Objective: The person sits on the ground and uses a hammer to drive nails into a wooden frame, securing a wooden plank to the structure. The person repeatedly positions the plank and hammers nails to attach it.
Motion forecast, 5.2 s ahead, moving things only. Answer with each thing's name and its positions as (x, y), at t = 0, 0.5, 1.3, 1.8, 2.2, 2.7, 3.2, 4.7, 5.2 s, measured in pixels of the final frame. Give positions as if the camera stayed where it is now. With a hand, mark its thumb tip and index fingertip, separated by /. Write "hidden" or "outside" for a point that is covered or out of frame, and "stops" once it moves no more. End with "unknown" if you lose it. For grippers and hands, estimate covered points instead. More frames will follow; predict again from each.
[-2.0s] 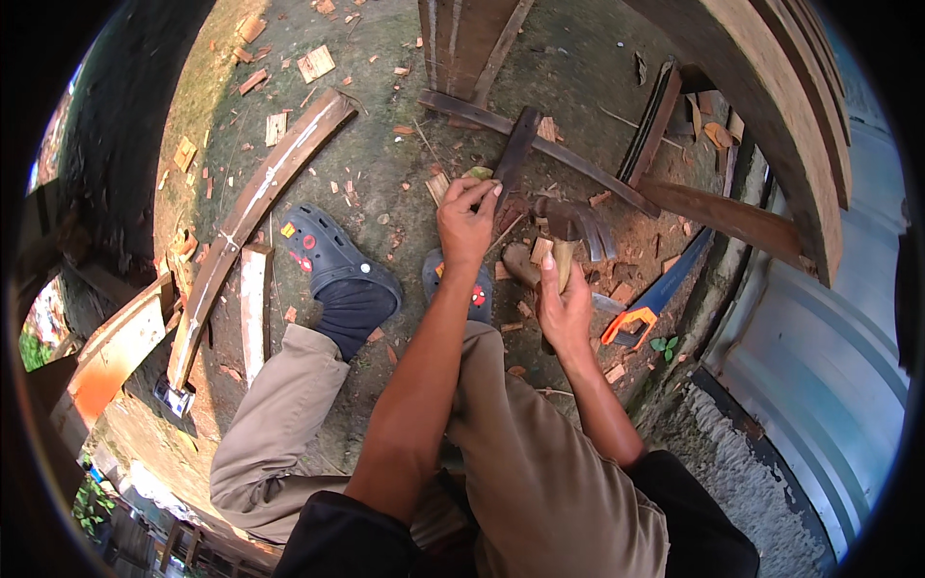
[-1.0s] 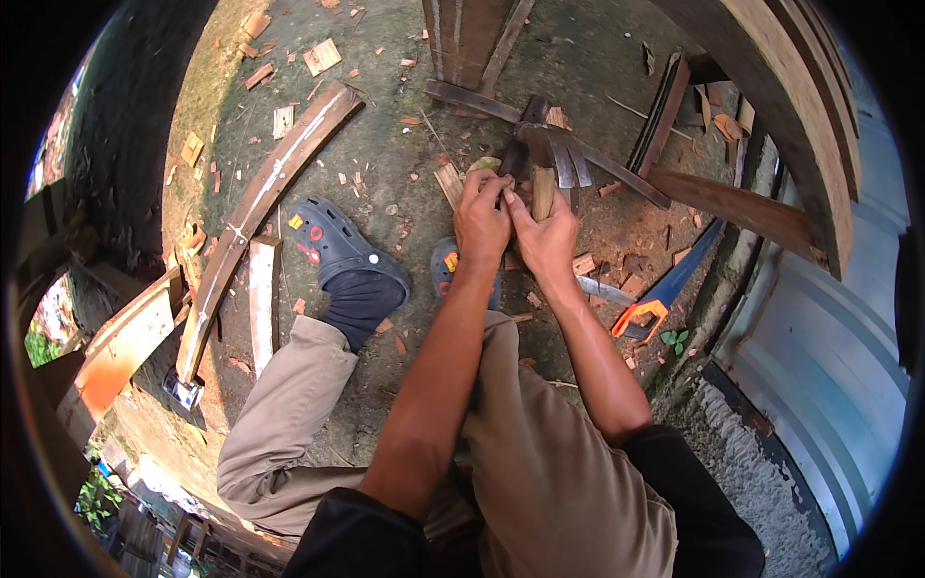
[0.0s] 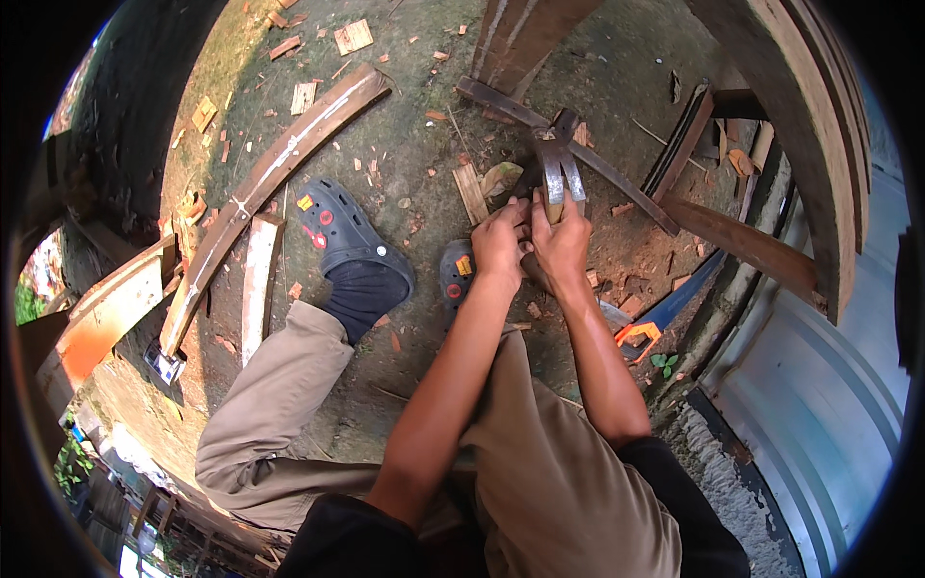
claw hammer with wooden handle: (556, 176) (554, 181) (579, 237) (567, 183) (549, 173) (554, 173) (549, 172) (576, 220) (566, 232)
left hand: (514, 198)/(524, 199) (523, 193)/(536, 190) (523, 184)/(527, 186) (521, 185)/(527, 187) (522, 185)/(530, 186) (516, 205)/(508, 190) (526, 193)/(528, 184) stops
right hand: (537, 200)/(547, 191) (536, 200)/(545, 191) (555, 243)/(563, 234) (533, 206)/(549, 196) (532, 196)/(542, 187) (537, 194)/(547, 189) (534, 191)/(548, 196) (552, 231)/(556, 233) (547, 247)/(553, 241)

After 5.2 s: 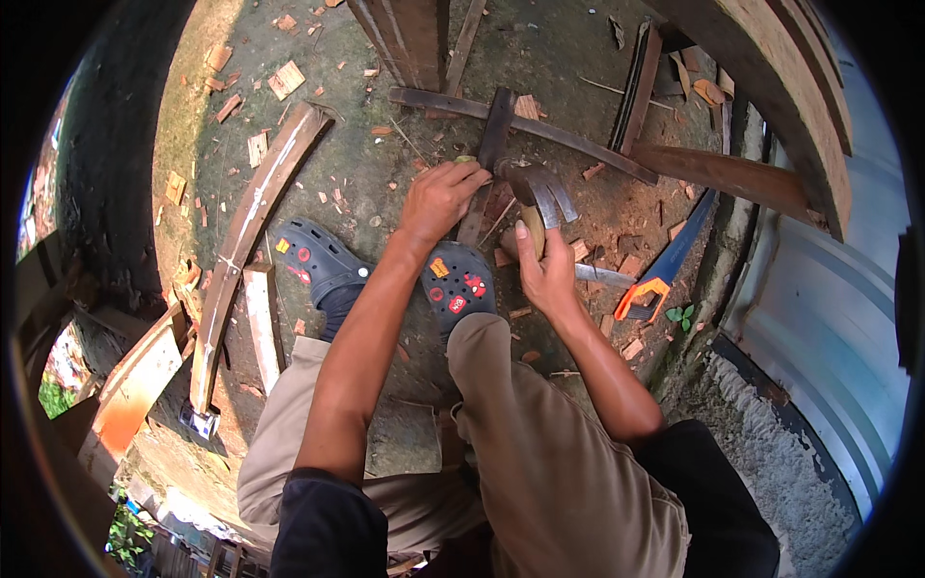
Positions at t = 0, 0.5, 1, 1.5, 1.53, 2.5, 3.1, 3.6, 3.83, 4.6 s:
claw hammer with wooden handle: (535, 210) (532, 219) (525, 222) (540, 227) (540, 228) (520, 220) (523, 214) (523, 213) (542, 223) (545, 214)
right hand: (518, 230)/(526, 222) (517, 243)/(525, 221) (512, 254)/(516, 231) (518, 247)/(524, 223) (520, 247)/(526, 224) (519, 248)/(527, 218) (520, 243)/(528, 219) (519, 242)/(524, 222) (522, 238)/(528, 221) (519, 233)/(530, 208)

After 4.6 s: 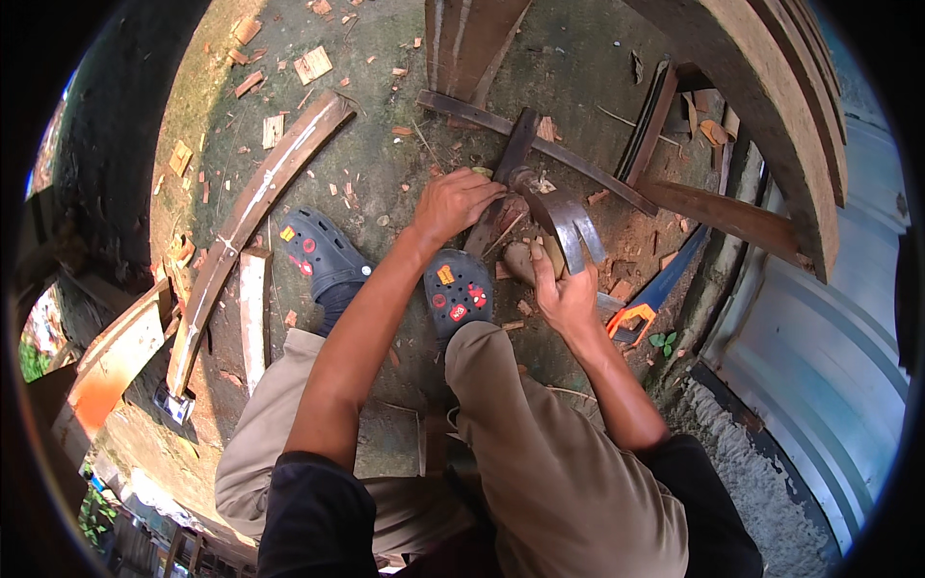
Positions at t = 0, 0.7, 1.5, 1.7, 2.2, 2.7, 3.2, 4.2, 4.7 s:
claw hammer with wooden handle: (556, 234) (585, 235) (552, 251) (550, 249) (552, 249) (567, 269) (705, 306) outside outside
dark straight wooden plank: (510, 163) (510, 163) (510, 163) (510, 163) (510, 163) (499, 185) (447, 272) outside outside
left hand: (492, 200)/(494, 190) (472, 187)/(471, 179) (485, 192)/(478, 186) (471, 182)/(472, 179) (461, 190)/(466, 183) (506, 210)/(485, 188) (450, 201)/(448, 176) outside outside
right hand: (531, 249)/(543, 227) (557, 251)/(559, 242) (543, 266)/(537, 277) (540, 264)/(531, 277) (540, 262)/(532, 277) (560, 285)/(548, 303) (695, 327)/(670, 342) outside outside

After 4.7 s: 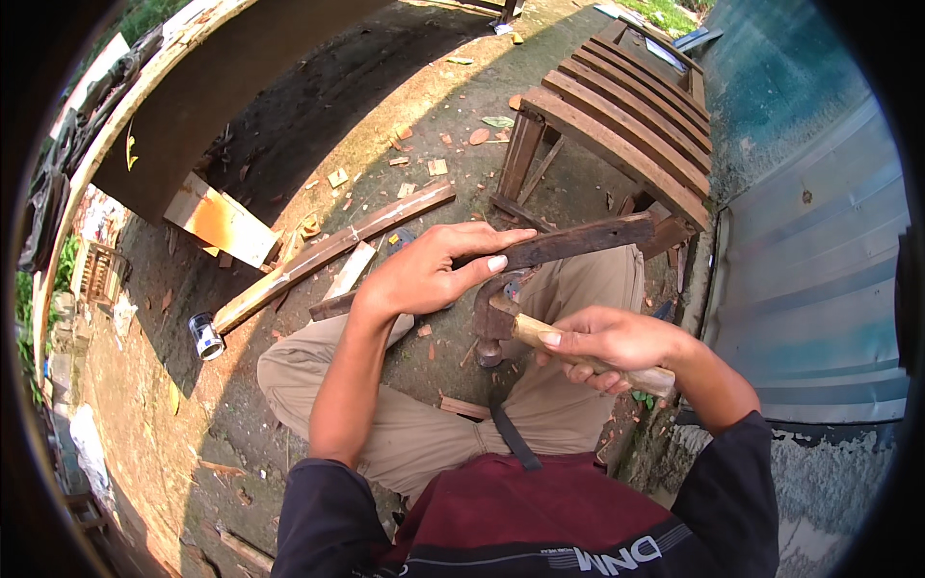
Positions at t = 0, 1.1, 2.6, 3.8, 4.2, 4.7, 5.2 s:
claw hammer with wooden handle: (538, 332) (587, 270) (645, 287) (539, 276) stops
dark straight wooden plank: (513, 257) (479, 294) (519, 246) (527, 232) stops
left hand: (503, 268)/(530, 234) (454, 324)/(443, 310) (514, 273)/(506, 268) (492, 242)/(483, 248) (496, 244)/(487, 247) (494, 245)/(483, 246) (488, 232)/(485, 233)
right hand: (545, 336)/(548, 370) (586, 280)/(575, 283) (645, 309)/(636, 322) (528, 280)/(528, 292) stops

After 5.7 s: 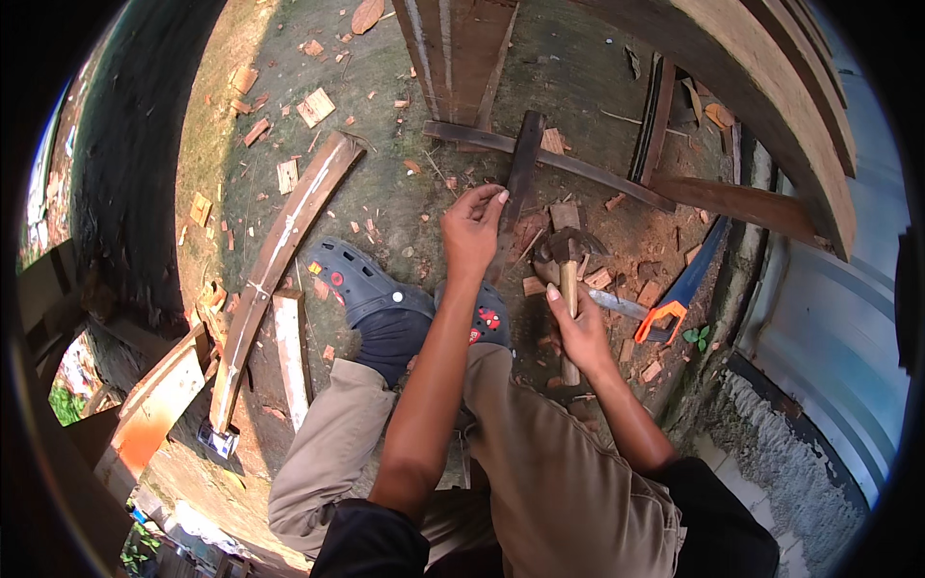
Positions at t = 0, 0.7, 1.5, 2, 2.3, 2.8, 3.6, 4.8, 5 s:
claw hammer with wooden handle: (568, 275) (564, 276) (561, 280) (570, 266) (556, 248) (568, 255) (565, 240) (583, 248) (584, 255)
left hand: (502, 193)/(498, 189) (510, 198)/(506, 190) stops
right hand: (552, 290)/(552, 296) (546, 292)/(547, 287) (542, 292)/(540, 294) (555, 288)/(558, 279) (550, 273)/(555, 253) (550, 275)/(559, 238) (551, 266)/(555, 249) (558, 273)/(565, 249) (565, 278)/(570, 263)

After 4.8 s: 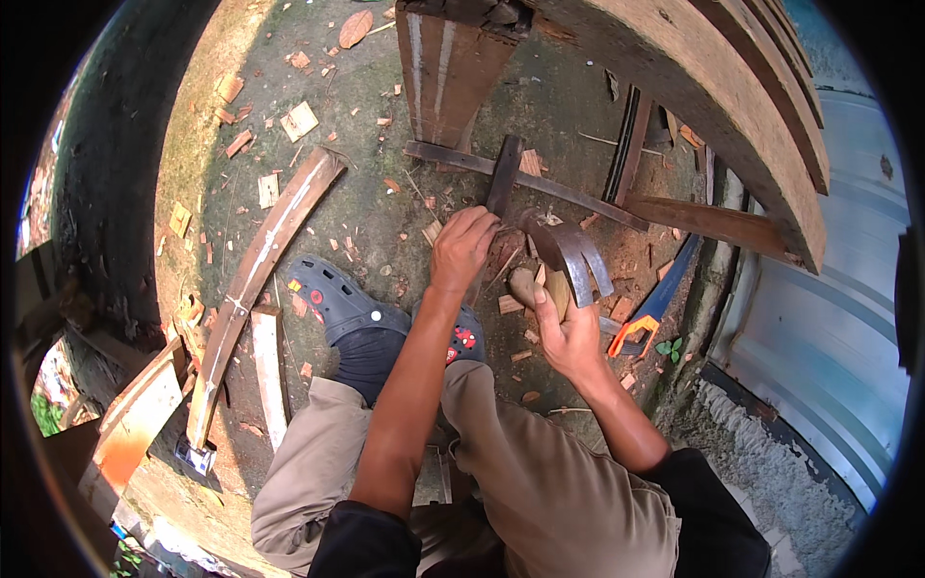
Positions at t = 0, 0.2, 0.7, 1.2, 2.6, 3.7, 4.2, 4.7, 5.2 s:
claw hammer with wooden handle: (559, 272) (560, 277) (553, 293) (616, 317) outside outside outside hidden outside
dark straight wooden plank: (500, 188) (500, 188) (500, 188) (491, 225) outside outside outside outside outside
left hand: (493, 233)/(492, 221) (490, 228)/(490, 218) (439, 226)/(435, 225) (500, 242)/(469, 226) outside/(439, 543) outside outside (369, 563)/(402, 530) (420, 570)/(428, 504)
right hand: (536, 296)/(543, 273) (542, 300)/(546, 285) (539, 314)/(536, 314) (599, 344)/(600, 343) outside outside outside outside outside

